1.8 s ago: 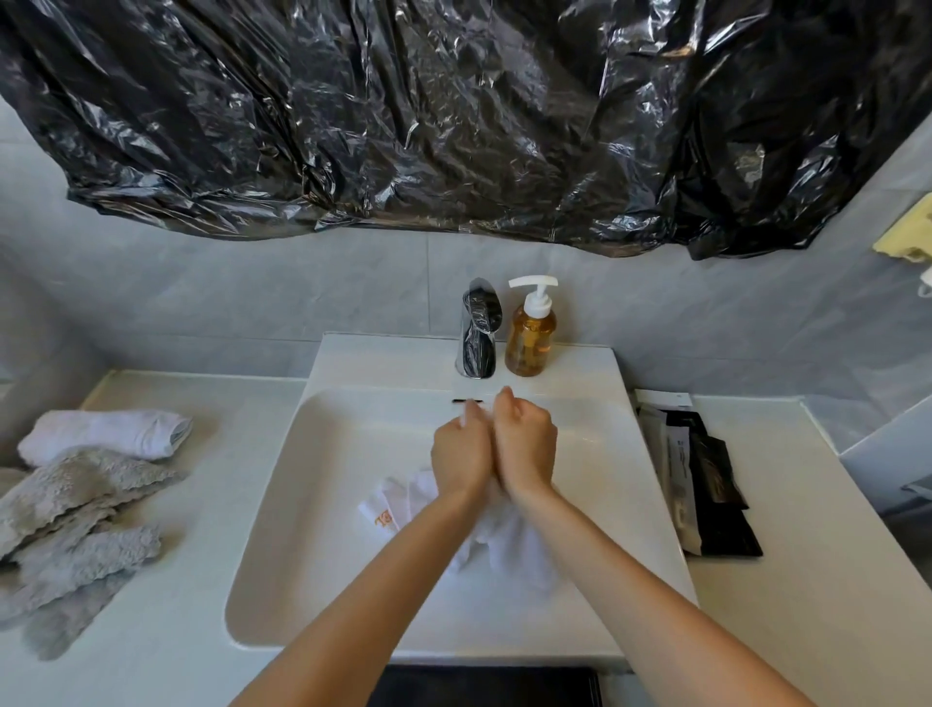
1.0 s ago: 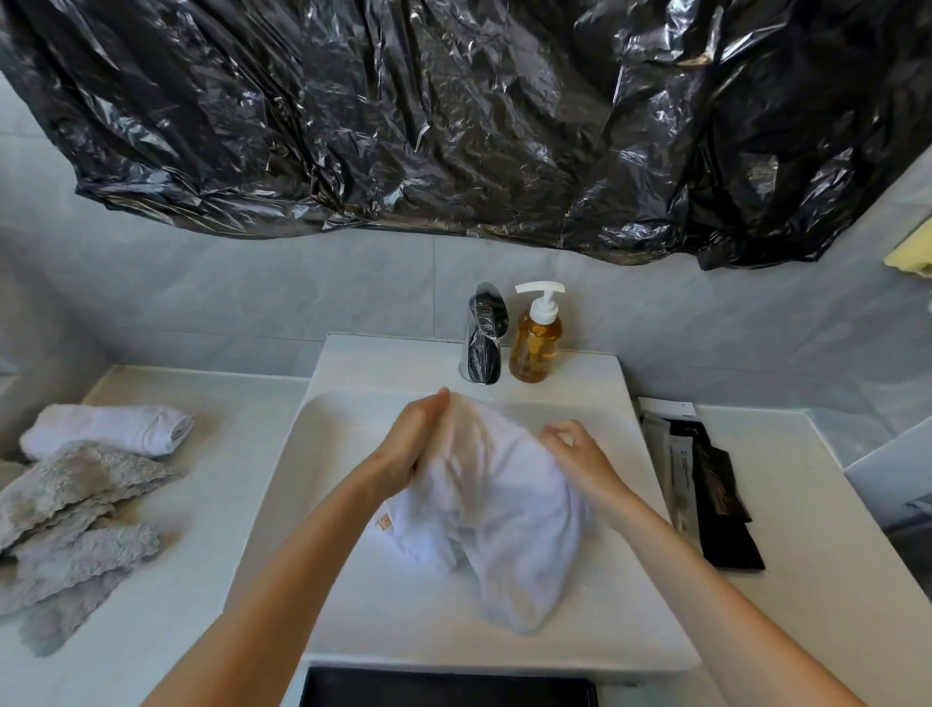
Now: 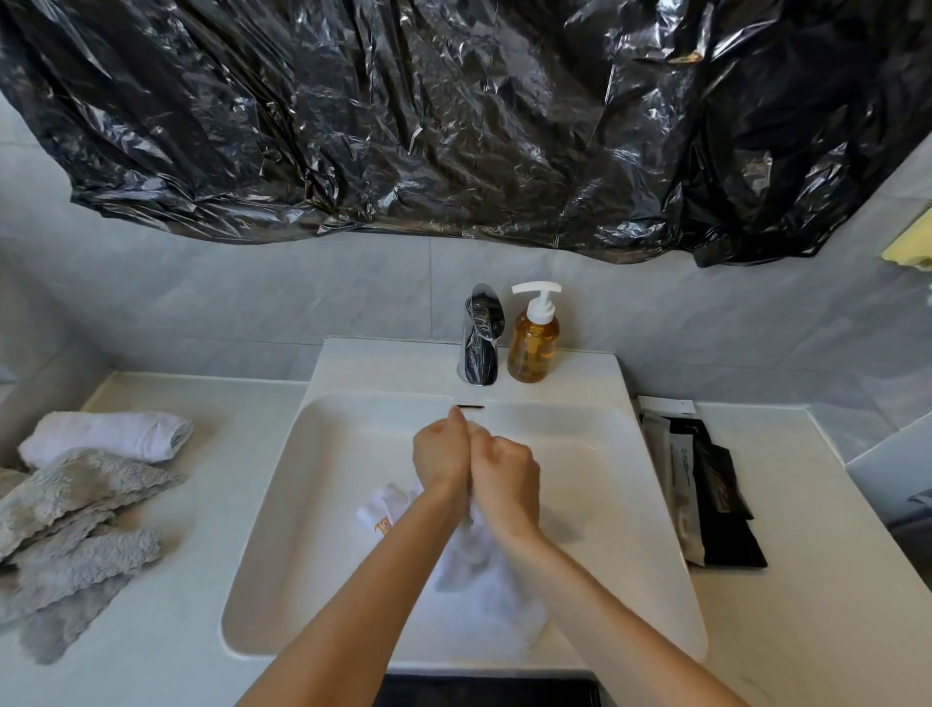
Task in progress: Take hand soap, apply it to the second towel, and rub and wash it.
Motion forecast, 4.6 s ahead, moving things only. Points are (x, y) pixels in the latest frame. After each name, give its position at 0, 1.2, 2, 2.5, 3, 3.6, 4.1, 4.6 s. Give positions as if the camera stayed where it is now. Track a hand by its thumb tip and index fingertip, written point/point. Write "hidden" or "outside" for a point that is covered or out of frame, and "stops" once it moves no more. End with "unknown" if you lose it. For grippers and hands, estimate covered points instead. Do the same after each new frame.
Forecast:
white towel with orange logo: (478, 547) (496, 549) (481, 539) (500, 556) (483, 539) (497, 548) (488, 554) (499, 506)
left hand: (453, 409)/(472, 442) (498, 424)/(518, 457) (470, 413)/(473, 446) (484, 432)/(505, 462) (470, 411)/(473, 447) (500, 413)/(507, 457) (483, 420)/(495, 453) (488, 407)/(495, 430)
right hand: (487, 427)/(470, 460) (515, 413)/(504, 441) (503, 435)/(492, 465) (508, 430)/(495, 455) (505, 441)/(490, 468) (530, 424)/(504, 444) (516, 435)/(500, 471) (505, 438)/(516, 459)

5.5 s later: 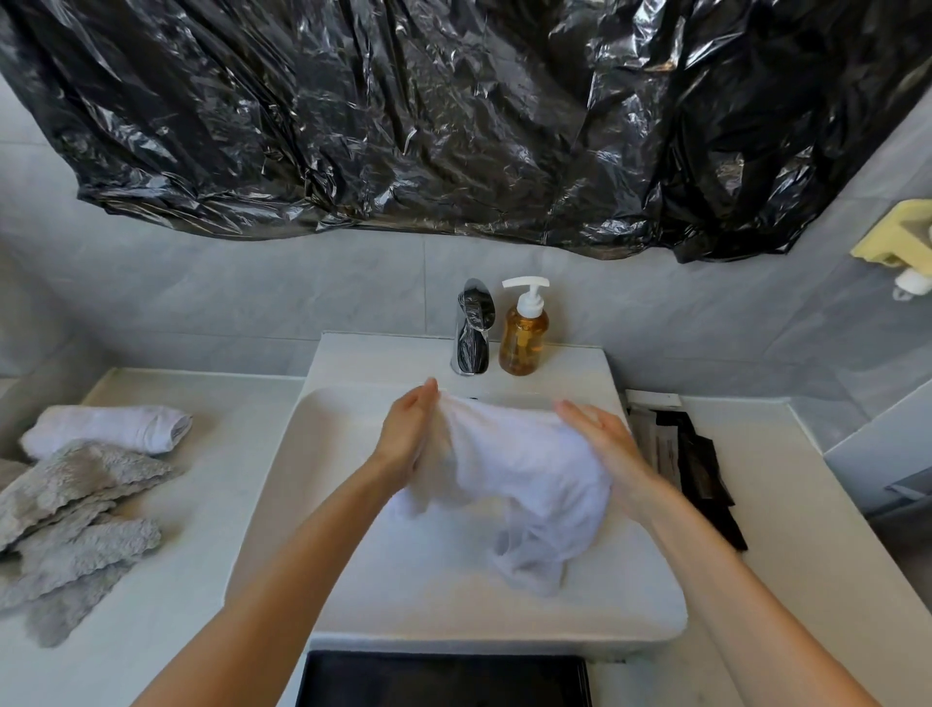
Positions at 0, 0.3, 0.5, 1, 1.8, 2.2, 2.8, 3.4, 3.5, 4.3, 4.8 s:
white towel with orange logo: (513, 474) (505, 524) (511, 526) (506, 524) (506, 523) (501, 518) (513, 514) (518, 514) (521, 503) (538, 456) (508, 459)
left hand: (437, 377)/(449, 406) (468, 426)/(495, 449) (482, 427)/(497, 448) (484, 430)/(495, 448) (489, 424)/(493, 444) (477, 408)/(485, 430) (492, 405)/(505, 432) (519, 405)/(539, 438) (511, 396)/(528, 436) (513, 433)/(521, 447) (443, 356)/(425, 382)
right hand: (552, 402)/(551, 423) (512, 390)/(512, 437) (537, 389)/(525, 427) (533, 389)/(514, 406) (524, 388)/(507, 406) (508, 396)/(496, 413) (530, 378)/(510, 402) (540, 394)/(528, 413) (529, 405)/(529, 415) (553, 305)/(538, 339) (531, 359)/(551, 399)

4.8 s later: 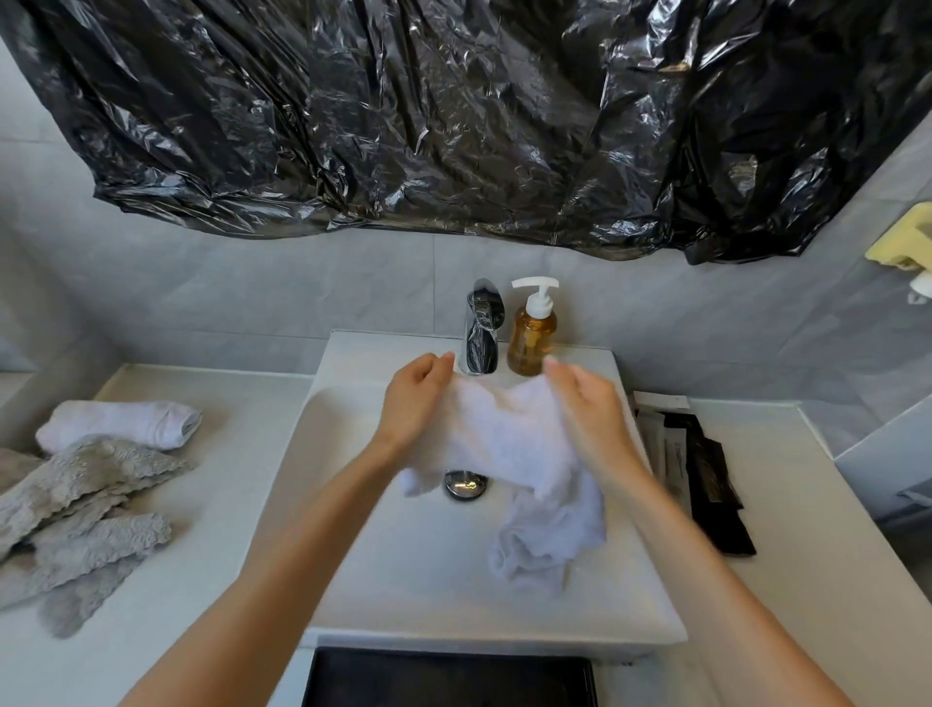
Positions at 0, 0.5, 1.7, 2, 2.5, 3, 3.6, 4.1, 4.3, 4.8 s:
white towel with orange logo: (517, 459) (517, 505) (509, 525) (510, 525) (525, 523) (511, 493) (520, 499) (506, 502) (519, 534) (507, 511)
left hand: (453, 355)/(435, 382) (505, 381)/(495, 429) (478, 408)/(487, 425) (482, 405)/(492, 420) (489, 429)/(496, 449) (469, 392)/(481, 420) (517, 386)/(516, 425) (465, 389)/(475, 416) (493, 417)/(501, 452) (500, 390)/(489, 432)
right hand: (541, 360)/(561, 399) (540, 375)/(530, 408) (513, 391)/(500, 428) (517, 402)/(499, 436) (530, 384)/(511, 412) (547, 394)/(527, 418) (517, 396)/(508, 440) (496, 391)/(509, 430) (521, 396)/(507, 429) (531, 382)/(515, 408)

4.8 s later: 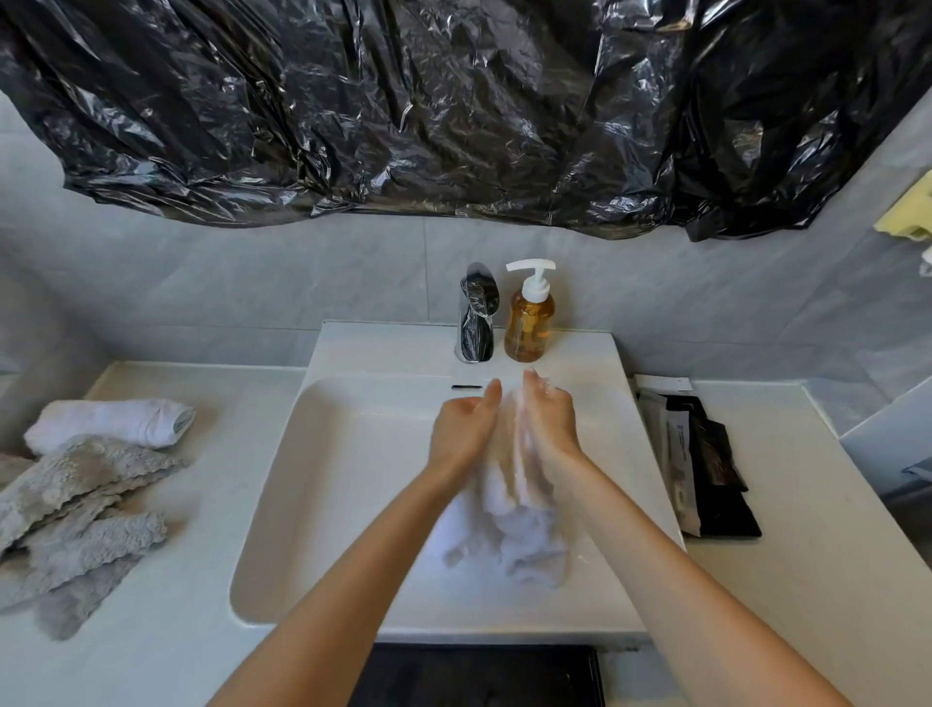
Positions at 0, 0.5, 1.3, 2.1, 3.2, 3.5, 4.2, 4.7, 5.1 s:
white towel with orange logo: (507, 503) (490, 491) (504, 537) (499, 514) (470, 489) (482, 455) (497, 519) (485, 483) (499, 451)
left hand: (496, 378)/(486, 423) (495, 354)/(472, 388) (474, 390)/(497, 415) (474, 385)/(490, 406) (486, 357)/(453, 390) (405, 337)/(404, 369) (473, 397)/(497, 421) (452, 366)/(464, 395) (488, 361)/(514, 405)
right hand: (528, 369)/(513, 396) (509, 404)/(487, 432) (510, 365)/(505, 409) (505, 369)/(498, 392) (496, 443)/(523, 480) (540, 372)/(524, 393) (513, 371)/(505, 405) (525, 363)/(522, 390) (507, 320)/(515, 343)

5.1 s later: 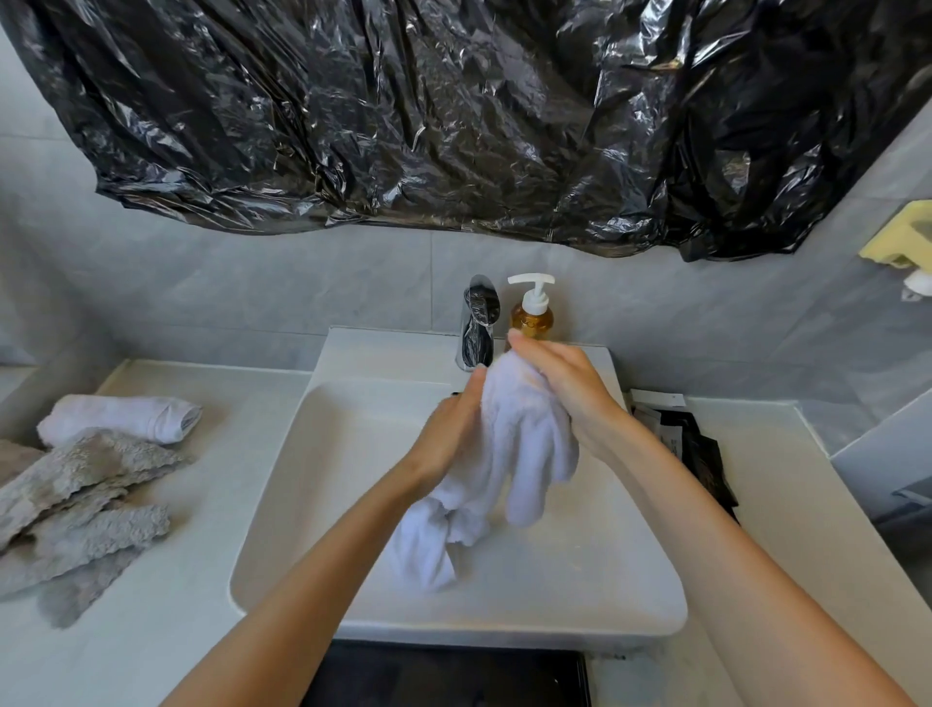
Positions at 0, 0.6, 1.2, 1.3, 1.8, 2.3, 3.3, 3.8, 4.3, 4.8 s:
white towel with orange logo: (495, 452) (468, 464) (466, 517) (489, 519) (464, 523) (497, 516) (451, 501) (448, 521) (456, 514) (472, 489)
left hand: (487, 366)/(511, 409) (432, 362)/(438, 387) (458, 386)/(471, 410) (475, 403)/(489, 430) (472, 388)/(482, 412) (495, 399)/(505, 428) (448, 386)/(443, 414) (445, 399)/(456, 425) (450, 403)/(465, 426) (465, 367)/(481, 381)
right hand: (506, 328)/(513, 350) (530, 385)/(514, 384) (485, 385)/(479, 415) (511, 369)/(502, 390) (501, 378)/(493, 403) (533, 363)/(522, 387) (478, 398)/(472, 416) (461, 400)/(454, 427) (472, 388)/(460, 412) (512, 373)/(499, 390)

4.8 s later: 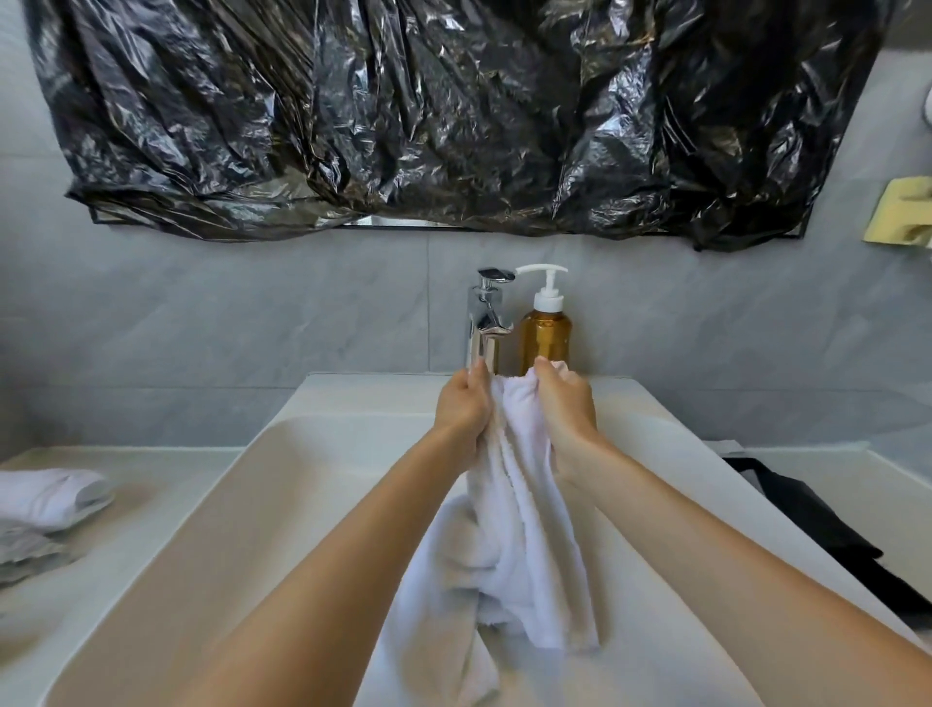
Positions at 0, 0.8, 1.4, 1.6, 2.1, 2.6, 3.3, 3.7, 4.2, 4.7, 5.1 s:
white towel with orange logo: (502, 539) (513, 557) (490, 561) (501, 540) (457, 514) (471, 539) (469, 548) (473, 556) (475, 556) (492, 552) (494, 515)
left hand: (478, 354)/(498, 381) (496, 390)/(519, 412) (480, 388)/(495, 405) (529, 349)/(516, 396) (432, 386)/(433, 379) (487, 361)/(496, 396) (438, 393)/(442, 412) (441, 400)/(448, 413) (459, 401)/(473, 417) (519, 379)/(535, 408) (519, 390)/(517, 392)
right hand: (537, 358)/(524, 379) (521, 360)/(511, 380) (500, 362)/(501, 398) (575, 354)/(562, 376) (497, 430)/(508, 441) (515, 368)/(494, 393) (478, 376)/(471, 418) (485, 375)/(473, 415) (507, 365)/(489, 401) (546, 371)/(525, 394) (521, 338)/(507, 368)

